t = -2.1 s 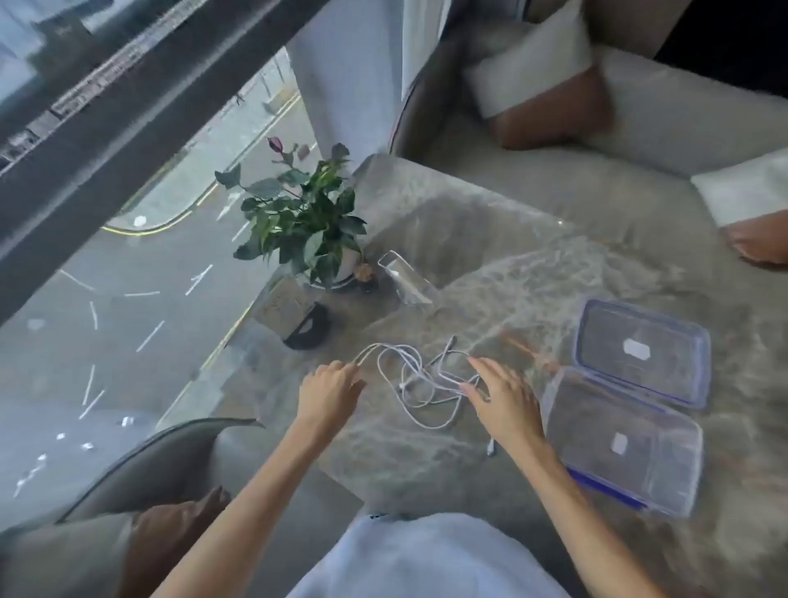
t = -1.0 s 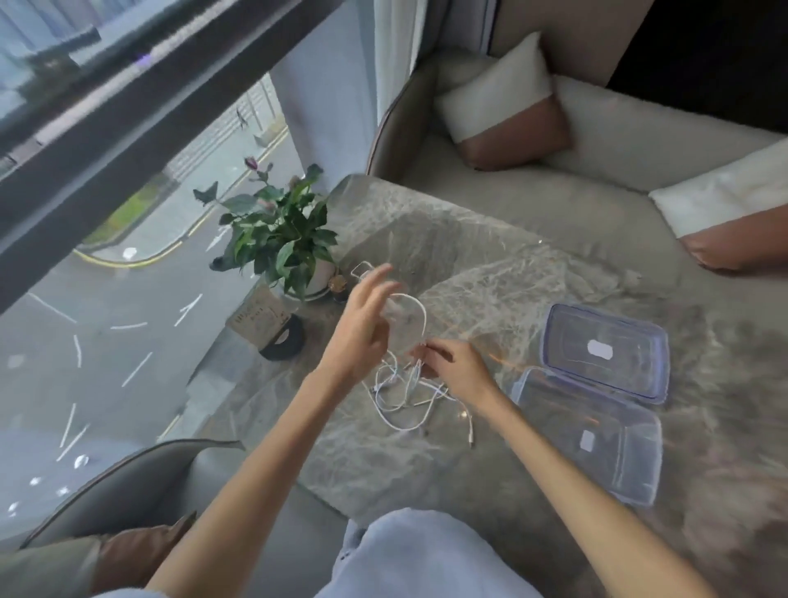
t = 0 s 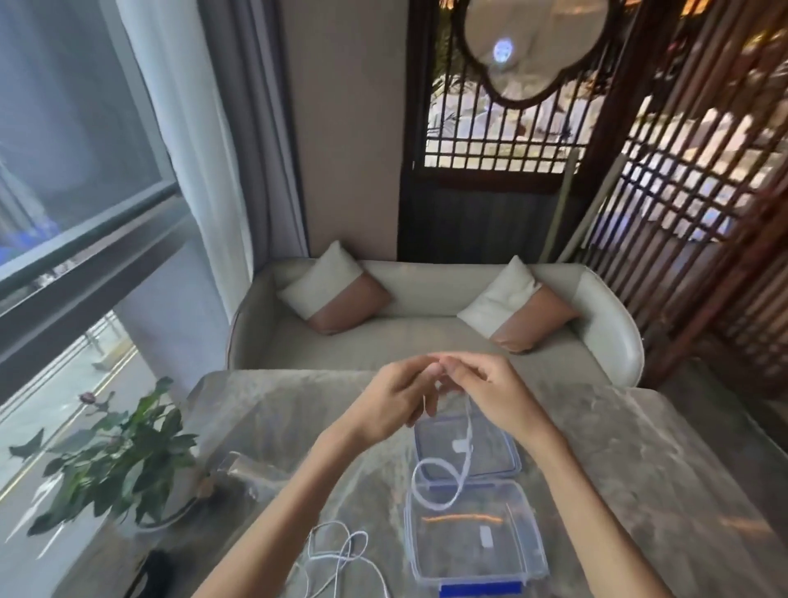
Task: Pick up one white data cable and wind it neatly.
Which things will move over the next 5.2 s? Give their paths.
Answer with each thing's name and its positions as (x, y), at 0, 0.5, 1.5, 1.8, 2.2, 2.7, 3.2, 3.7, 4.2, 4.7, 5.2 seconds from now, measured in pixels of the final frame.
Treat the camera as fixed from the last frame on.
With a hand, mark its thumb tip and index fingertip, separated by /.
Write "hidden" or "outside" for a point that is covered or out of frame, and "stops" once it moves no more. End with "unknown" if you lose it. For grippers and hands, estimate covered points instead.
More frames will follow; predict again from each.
white data cable: (453, 450) (501, 397) (478, 325) (482, 334) (472, 303) (519, 297) (463, 294) (448, 273) (495, 310) (417, 279) (465, 313)
left hand: (436, 363)/(447, 381) (447, 310)/(441, 334) (458, 221)/(476, 225) (509, 273)/(514, 279) (485, 269)/(503, 248) (533, 260)/(559, 313) (447, 250)/(486, 283) (426, 216)/(479, 237) (475, 267)/(531, 314) (389, 227)/(452, 249) (442, 260)/(508, 317)
right hand: (442, 359)/(425, 351) (514, 370)/(505, 366) (466, 393)/(471, 386) (477, 320)/(479, 276) (460, 333)/(444, 360) (529, 216)/(522, 218) (508, 292)/(501, 299) (451, 297)/(459, 345) (517, 252)/(509, 269) (435, 347)/(420, 353) (466, 260)/(455, 286)

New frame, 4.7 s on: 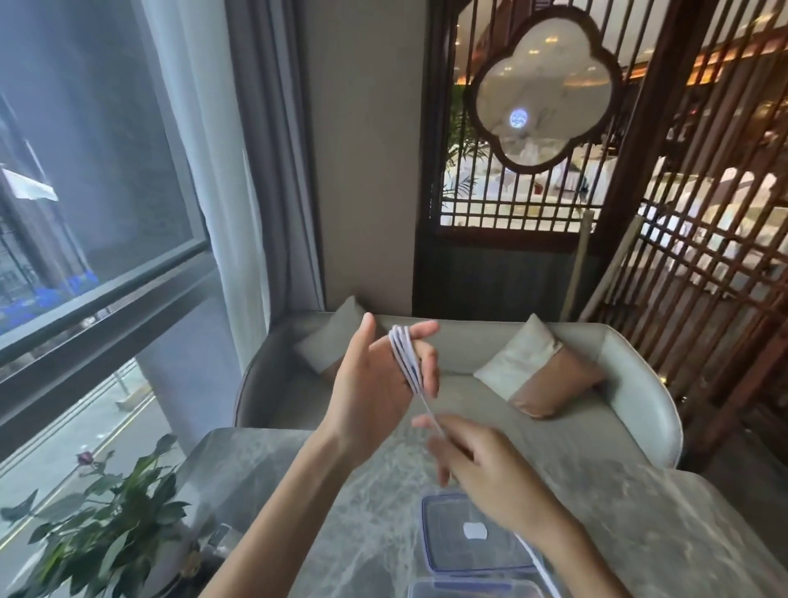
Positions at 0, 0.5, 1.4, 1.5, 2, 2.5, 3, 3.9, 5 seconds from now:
white data cable: (408, 363) (453, 408) (422, 386) (422, 391) (449, 405) (448, 418) (448, 427) (448, 428) (458, 424)
left hand: (378, 311)/(445, 332) (428, 351)/(499, 416) (400, 349)/(426, 407) (402, 360)/(426, 415) (415, 348)/(437, 385) (434, 419)/(464, 395) (430, 425)/(456, 393) (433, 389)/(431, 410) (441, 403)/(444, 408)
right hand: (425, 438)/(408, 446) (453, 352)/(443, 377) (431, 393)/(415, 411) (429, 401)/(410, 405) (467, 410)/(453, 400) (463, 415)/(445, 406) (466, 416)/(450, 402) (457, 407)/(441, 393) (479, 425)/(470, 415)

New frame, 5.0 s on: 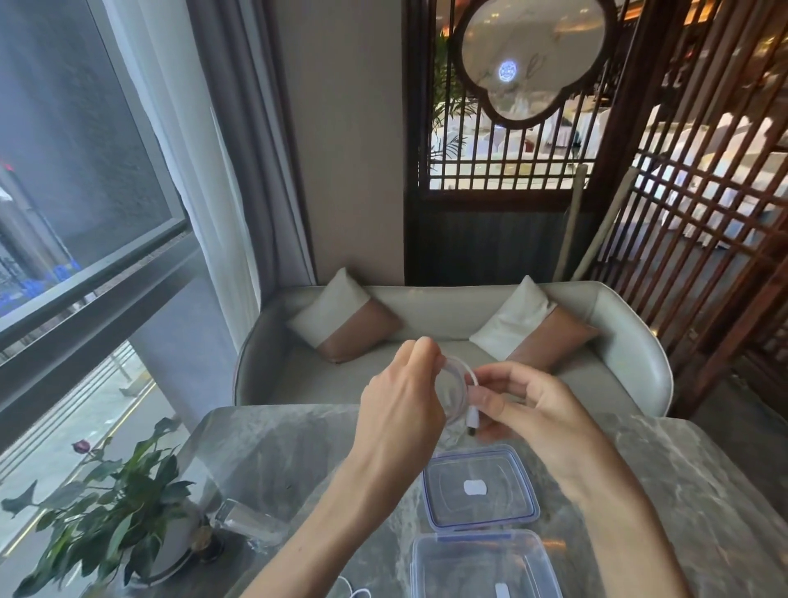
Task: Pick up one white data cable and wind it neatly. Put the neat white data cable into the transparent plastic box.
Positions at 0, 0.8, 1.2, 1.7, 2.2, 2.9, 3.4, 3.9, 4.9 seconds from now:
white data cable: (451, 391) (443, 383) (463, 400) (464, 396) (474, 406) (464, 410) (472, 388) (463, 391) (450, 580)
left hand: (432, 371)/(436, 376) (416, 346)/(427, 370) (433, 365)/(435, 384) (435, 379)/(441, 388) (463, 377)/(465, 402) (462, 383)/(459, 397) (424, 379)/(426, 393) (422, 390)/(422, 388) outside/(408, 597)
right hand: (473, 391)/(463, 381) (469, 400)/(447, 403) (491, 404)/(473, 423) (495, 407)/(484, 386) (455, 411)/(468, 405) (469, 408)/(468, 403) (495, 392)/(480, 378) (485, 400)/(469, 386) (463, 583)/(463, 583)

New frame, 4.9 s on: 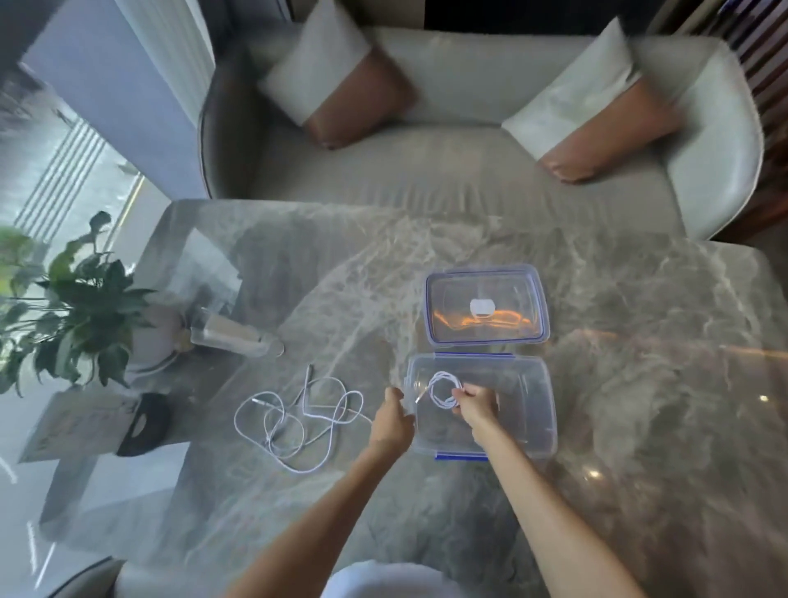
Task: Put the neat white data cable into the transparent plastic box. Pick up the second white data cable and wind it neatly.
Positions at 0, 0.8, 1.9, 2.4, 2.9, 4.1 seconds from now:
white data cable: (443, 390) (422, 378) stops
white data cable: (330, 407) (330, 407) (312, 410) (247, 422) hidden hidden
transparent plastic box: (481, 406) (472, 392) stops
left hand: (407, 421)/(400, 403) (400, 417)/(395, 404) (279, 418)/(286, 396) (299, 384)/(316, 396) unknown
right hand: (456, 394)/(455, 391) (427, 382)/(441, 383) (327, 413)/(324, 411) (333, 361)/(306, 367) (496, 187)/(399, 373) unknown

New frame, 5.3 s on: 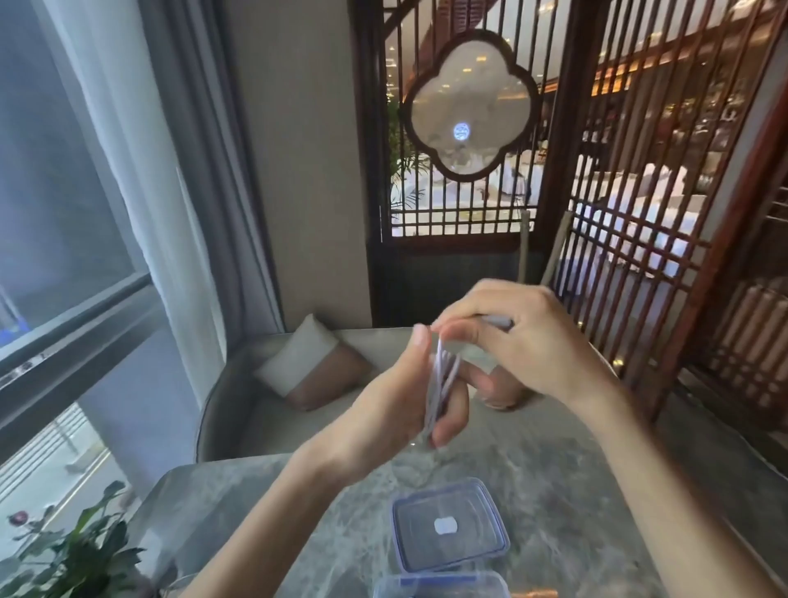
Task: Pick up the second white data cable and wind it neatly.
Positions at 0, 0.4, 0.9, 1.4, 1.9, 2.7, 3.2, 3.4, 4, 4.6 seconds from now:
white data cable: (440, 385) (399, 347) (413, 365) (424, 371) (426, 380) (412, 402) (428, 400) (427, 399) (417, 416) (404, 395)
left hand: (421, 324)/(488, 395) (393, 313)/(406, 369) (390, 340)/(409, 362) (399, 388)/(402, 392) (436, 399)/(424, 391) (406, 386)/(415, 396) (411, 398)/(427, 404) (415, 402)/(414, 405) (386, 439)/(391, 439) (375, 367)/(397, 370)
right hand: (444, 321)/(436, 330) (424, 344)/(398, 329) (433, 358)/(427, 339) (438, 364)/(435, 344) (442, 373)/(437, 354) (435, 378)/(419, 381) (439, 369)/(419, 380) (440, 368)/(427, 382) (420, 369)/(414, 388) (389, 436)/(400, 363)

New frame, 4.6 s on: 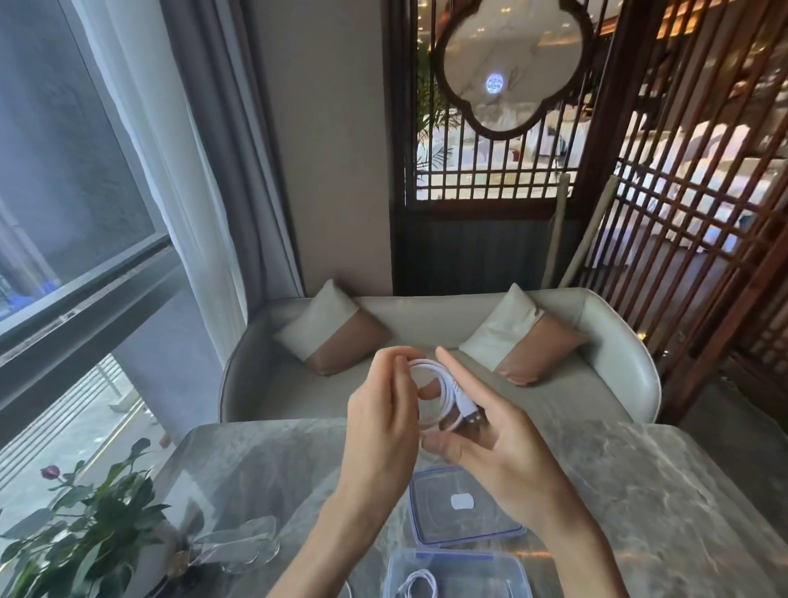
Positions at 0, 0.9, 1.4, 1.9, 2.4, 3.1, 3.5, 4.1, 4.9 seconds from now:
white data cable: (433, 393) (457, 409) (450, 438) (450, 426) (425, 439) (418, 420) (388, 411) (392, 408) (422, 418)
left hand: (402, 360)/(427, 364) (437, 419)/(444, 365) (429, 436)/(434, 430) (398, 414)/(405, 415) (418, 405)/(432, 395) (401, 383)/(419, 378) (366, 381)/(391, 390) (383, 403)/(406, 379) (404, 385)/(428, 384)
right hand: (416, 442)/(429, 355) (469, 387)/(448, 373) (451, 397)/(433, 394) (452, 392)/(442, 403) (421, 399)/(405, 407) (434, 406)/(420, 392) (486, 359)/(475, 358) (434, 429)/(437, 424) (452, 453)/(447, 454)

